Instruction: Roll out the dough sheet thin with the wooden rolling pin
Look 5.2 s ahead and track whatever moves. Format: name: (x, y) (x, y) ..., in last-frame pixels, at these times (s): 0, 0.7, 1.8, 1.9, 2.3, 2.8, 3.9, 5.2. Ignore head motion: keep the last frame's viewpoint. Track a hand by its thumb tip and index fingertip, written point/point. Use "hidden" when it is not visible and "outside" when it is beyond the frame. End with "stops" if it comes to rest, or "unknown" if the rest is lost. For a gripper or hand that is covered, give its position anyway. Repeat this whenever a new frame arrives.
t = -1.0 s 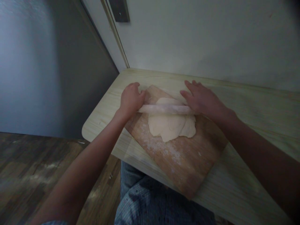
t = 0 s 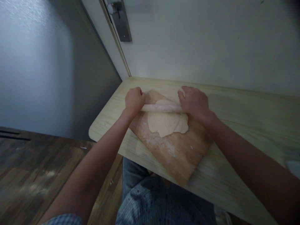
wooden rolling pin: (163, 108) (164, 113) (164, 113) (165, 113) (165, 109) (165, 105) (164, 108) (164, 117)
left hand: (141, 93)/(142, 96) (148, 102)/(147, 106) (166, 103)/(164, 103) (166, 101)/(164, 103) (166, 94)/(164, 99) (165, 88)/(163, 92) (161, 97)/(159, 102) (161, 109)/(157, 106)
right hand: (180, 91)/(181, 94) (177, 104)/(176, 102) (169, 104)/(169, 100) (169, 103)/(168, 100) (170, 97)/(168, 97) (169, 89)/(170, 93) (169, 101)/(169, 103) (167, 111)/(166, 109)

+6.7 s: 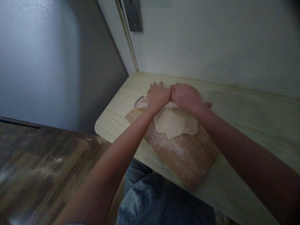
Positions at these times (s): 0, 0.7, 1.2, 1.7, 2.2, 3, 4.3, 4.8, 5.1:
wooden rolling pin: (173, 105) (171, 111) (171, 116) (171, 112) (171, 107) (172, 104) (171, 105) (172, 102) (172, 100)
left hand: (167, 88)/(162, 84) (167, 100)/(162, 98) (166, 111)/(161, 112) (166, 102)/(162, 103) (169, 95)/(159, 93) (162, 86)/(155, 83) (165, 92)/(156, 90) (162, 84)/(156, 81) (159, 80)/(155, 78)
right hand: (173, 91)/(173, 94) (172, 103)/(172, 103) (172, 113)/(174, 107) (172, 104)/(175, 104) (174, 98)/(173, 100) (169, 86)/(175, 92) (171, 94)/(175, 99) (169, 86)/(171, 90) (169, 84)/(171, 89)

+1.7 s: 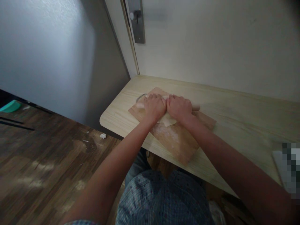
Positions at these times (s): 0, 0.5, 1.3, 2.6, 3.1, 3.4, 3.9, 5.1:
wooden rolling pin: (168, 107) (168, 103) (168, 101) (168, 102) (168, 100) (168, 98) (168, 98) (166, 105)
left hand: (163, 98)/(160, 100) (166, 93)/(158, 92) (160, 86)/(154, 84) (162, 91)/(155, 89) (160, 84)/(155, 82) (158, 81)/(154, 80) (158, 84)/(156, 83) (161, 99)/(157, 96)
right hand: (169, 99)/(171, 101) (170, 95)/(170, 98) (166, 86)/(170, 91) (168, 92)/(171, 97) (166, 85)/(168, 90) (166, 85)/(167, 89) (165, 79)/(167, 84) (164, 99)/(166, 97)

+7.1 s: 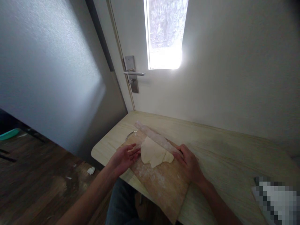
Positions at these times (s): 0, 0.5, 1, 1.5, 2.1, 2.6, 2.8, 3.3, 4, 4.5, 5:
wooden rolling pin: (158, 139) (161, 132) (164, 131) (171, 126) (173, 127) (169, 129) (167, 130) (166, 132) (165, 132) (164, 132) (162, 133)
flat dough sheet: (156, 152) (159, 151) (163, 156) (150, 126) (155, 152) (155, 151) (155, 150) stops
left hand: (134, 149)/(136, 145) (151, 148)/(146, 144) (156, 149)/(148, 141) (144, 137)/(140, 120) (162, 175)/(165, 154) (167, 166)/(166, 149) (169, 160)/(166, 145) (165, 158)/(166, 146) (169, 168)/(168, 149) (164, 162)/(164, 147) (166, 177)/(166, 157)
right hand: (174, 152)/(175, 154) (177, 150)/(179, 153) (178, 149)/(180, 153) (183, 147)/(183, 151) (183, 146)/(183, 150) (181, 148)/(182, 152) (180, 148)/(181, 152) stops

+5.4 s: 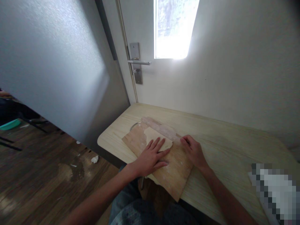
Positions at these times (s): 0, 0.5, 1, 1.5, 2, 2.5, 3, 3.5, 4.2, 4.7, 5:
wooden rolling pin: (163, 130) (160, 137) (162, 139) (162, 144) (161, 147) (160, 152) (160, 158) (158, 146) (158, 147) (157, 153) (156, 154)
left hand: (169, 166)/(171, 151) (146, 126)/(147, 124) (151, 130)/(155, 121) (151, 135)/(156, 124) (150, 140)/(152, 130) (149, 149)/(149, 138) (150, 163)/(150, 152) (150, 147)/(152, 133) (149, 134)/(146, 123) (146, 141)/(148, 129) (145, 145)/(147, 134)
right hand: (181, 139)/(182, 144) (177, 137)/(177, 142) (175, 134)/(172, 127) (174, 140)/(170, 132) (174, 145)/(169, 137) (171, 156)/(169, 143) (174, 159)/(172, 153) (167, 148)/(164, 137) (168, 142)/(167, 133) (167, 157)/(166, 142) (164, 160)/(164, 143)

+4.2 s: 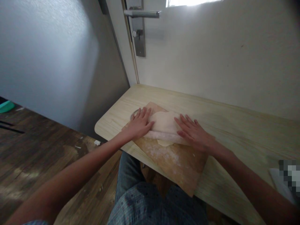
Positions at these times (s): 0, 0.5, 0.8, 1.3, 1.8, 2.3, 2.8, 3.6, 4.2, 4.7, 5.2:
wooden rolling pin: (164, 137) (163, 144) (163, 145) (161, 153) (162, 152) (163, 143) (163, 133) (163, 133) (168, 130) (167, 124) (166, 120)
left hand: (153, 122)/(150, 109) (151, 131)/(153, 116) (149, 134)/(151, 121) (148, 147)/(149, 131) (149, 146)/(149, 131) (152, 131)/(149, 119) (152, 116)/(148, 108) (148, 117)/(148, 108) (155, 125)/(154, 116) (156, 113)/(154, 111) (155, 106)/(153, 109)
right hand: (177, 132)/(174, 120) (176, 149)/(173, 131) (172, 153)/(171, 133) (171, 166)/(170, 146) (172, 161)/(170, 144) (170, 147)/(172, 128) (174, 121)/(175, 113) (171, 136)/(166, 130) (167, 130)/(166, 116) (167, 115)/(166, 106) (166, 106)/(167, 102)

